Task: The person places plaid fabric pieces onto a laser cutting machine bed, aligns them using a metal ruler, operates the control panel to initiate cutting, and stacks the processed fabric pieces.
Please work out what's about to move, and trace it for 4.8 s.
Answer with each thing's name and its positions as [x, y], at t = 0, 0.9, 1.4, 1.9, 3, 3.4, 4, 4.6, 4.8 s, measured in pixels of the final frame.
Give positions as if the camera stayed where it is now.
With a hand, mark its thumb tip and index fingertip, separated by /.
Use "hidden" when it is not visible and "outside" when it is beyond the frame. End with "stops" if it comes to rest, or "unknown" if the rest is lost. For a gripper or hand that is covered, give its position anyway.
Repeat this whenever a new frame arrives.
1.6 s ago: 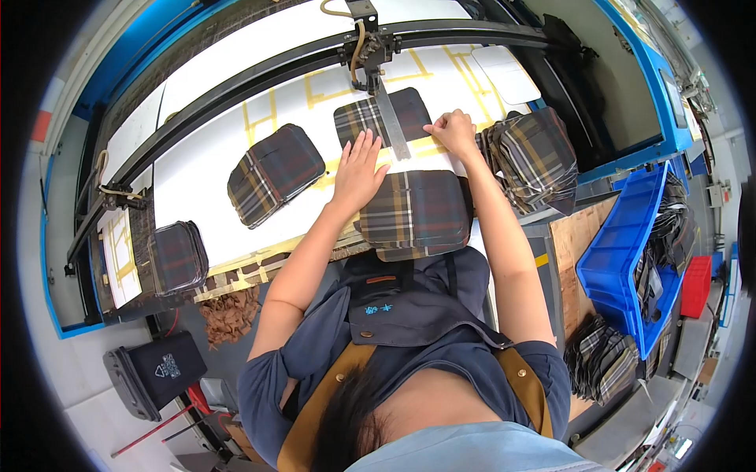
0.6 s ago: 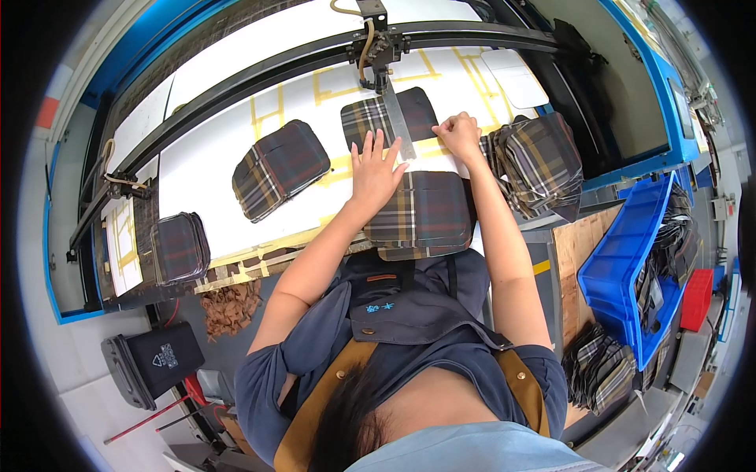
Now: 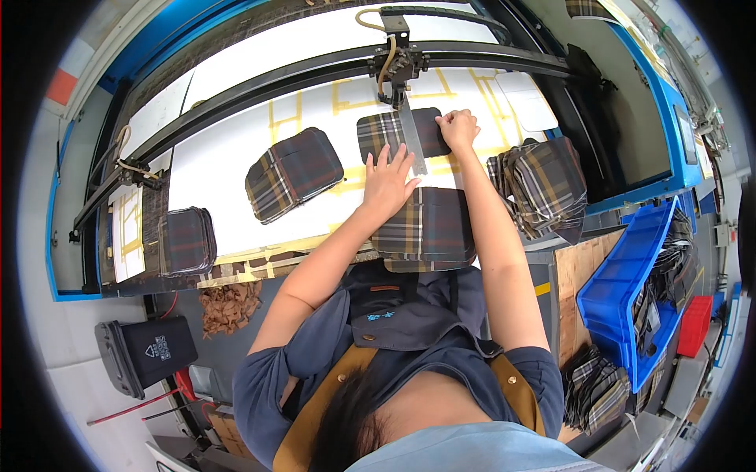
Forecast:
metal ruler: [410, 135] [410, 135] [410, 135] [411, 138] [491, 127] stops
left hand: [417, 180]/[410, 154] [413, 180]/[410, 156] [410, 180]/[404, 159] [411, 180]/[406, 159] [409, 181]/[407, 159] [409, 181]/[407, 160] [411, 176]/[412, 164] [425, 217]/[430, 213] [425, 218]/[430, 214]
right hand: [435, 119]/[444, 123] [442, 140]/[452, 145] [442, 144]/[452, 149] [421, 154]/[428, 155] [557, 115]/[560, 110] [699, 159]/[702, 149] [695, 161]/[702, 159] [510, 217]/[509, 207] [468, 208]/[474, 198]

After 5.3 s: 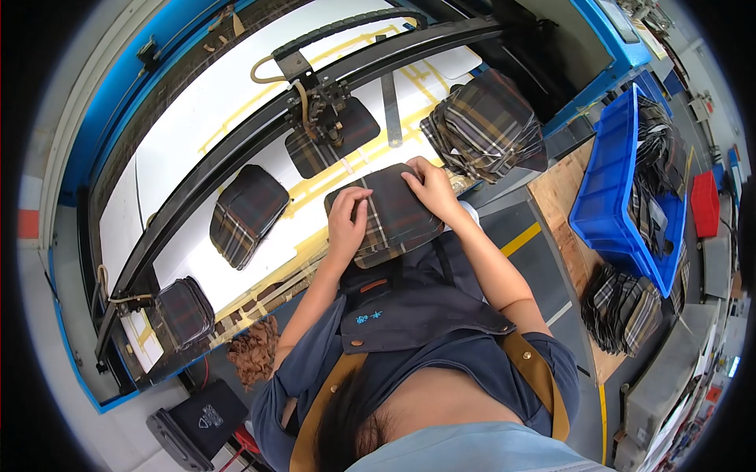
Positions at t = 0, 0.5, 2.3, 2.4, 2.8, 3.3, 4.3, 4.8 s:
right hand: [405, 175]/[409, 169] [404, 172]/[407, 168] [406, 173]/[410, 170] [406, 173]/[410, 170] [406, 173]/[410, 170] [406, 173]/[409, 170] [615, 173]/[614, 155] unknown

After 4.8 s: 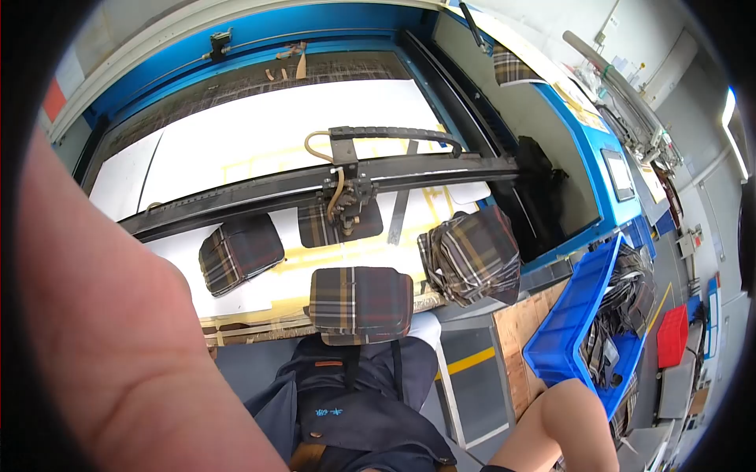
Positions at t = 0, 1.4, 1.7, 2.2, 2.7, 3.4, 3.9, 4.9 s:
dark plaid fabric piece: [340, 222] [340, 222] [340, 222] [340, 222] [340, 222] [339, 218] [322, 219] [241, 251]

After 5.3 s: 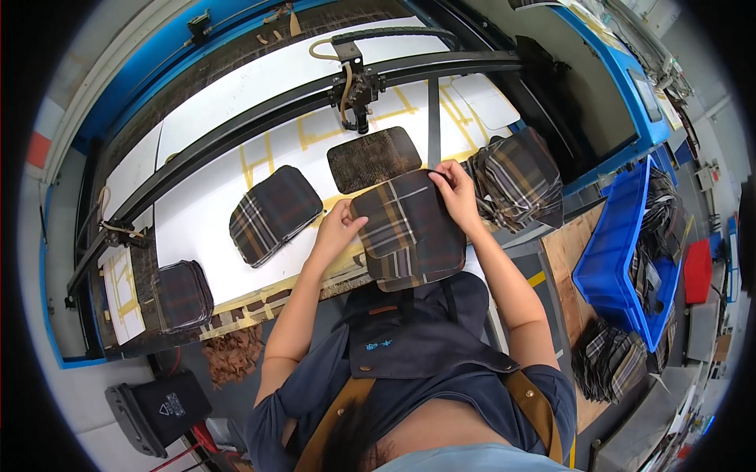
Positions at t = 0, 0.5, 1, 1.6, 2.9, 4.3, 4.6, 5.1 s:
metal ruler: [433, 119] [433, 119] [433, 119] [437, 120] [381, 160] stops
dark plaid fabric piece: [399, 211] [373, 159] stops
left hand: [365, 219]/[351, 200] [337, 165]/[323, 145] [337, 162]/[325, 146] [384, 200]/[378, 176] unknown
right hand: [431, 175]/[436, 172] [414, 155]/[413, 138] [415, 154]/[413, 146] [434, 160]/[443, 152] [391, 182]/[393, 163] [411, 157]/[419, 158] [414, 160]/[424, 162] [412, 156]/[414, 130]

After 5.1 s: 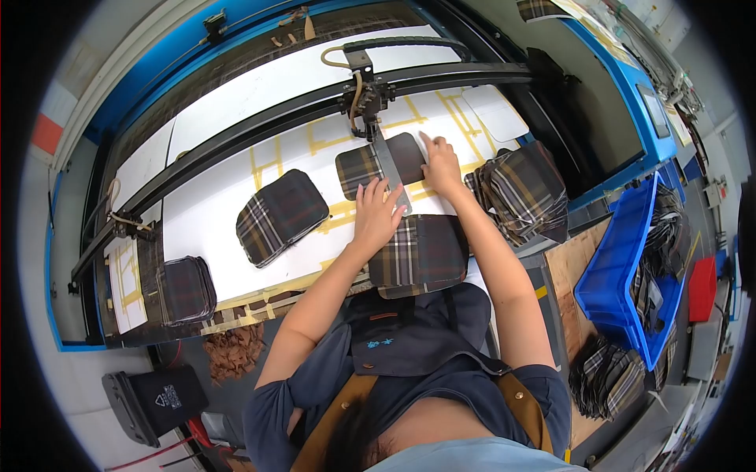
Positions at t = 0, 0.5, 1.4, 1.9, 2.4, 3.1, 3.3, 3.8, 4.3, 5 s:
metal ruler: [389, 166] [389, 166] [389, 166] [389, 166] [389, 166] [389, 167] [389, 167] [389, 166] [431, 147] [431, 147]
left hand: [402, 208]/[400, 186] [394, 212]/[385, 190] stops
right hand: [419, 166]/[423, 140] [407, 165]/[409, 145] [417, 166]/[428, 168] [419, 167]/[429, 170] [419, 165]/[428, 150] [392, 185]/[403, 177] [392, 181]/[405, 180] [390, 177]/[401, 183] [453, 145]/[462, 139] [669, 133]/[670, 118]

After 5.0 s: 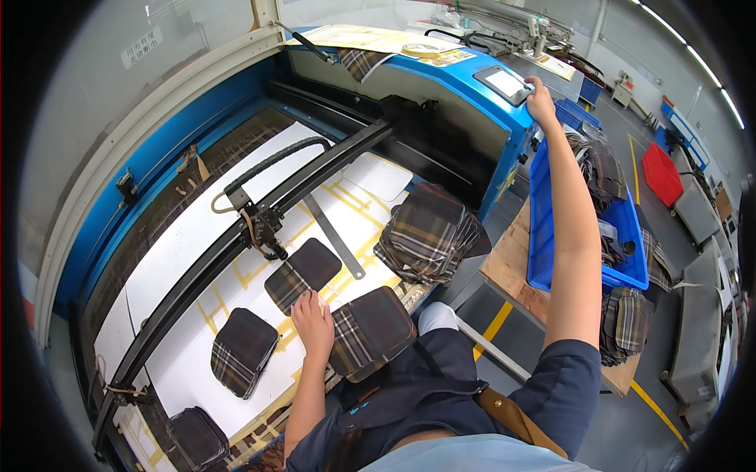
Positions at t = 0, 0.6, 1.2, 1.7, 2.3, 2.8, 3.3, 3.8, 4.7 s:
dark plaid fabric piece: [371, 329] [371, 329] [371, 329] [371, 329] [371, 329] [371, 329] [358, 319] stops
left hand: [325, 308]/[314, 293] [317, 315]/[314, 303] [340, 340]/[343, 335] [343, 340]/[346, 335] [344, 340]/[346, 335] [344, 341]/[345, 334] [330, 336]/[304, 318] [327, 335]/[329, 324] [329, 335]/[333, 326]
right hand: [530, 90]/[525, 76] [533, 101]/[541, 89] [395, 317]/[397, 297] [388, 314]/[388, 291] [389, 313]/[388, 290] [385, 309]/[386, 299] [381, 296]/[379, 296] stops

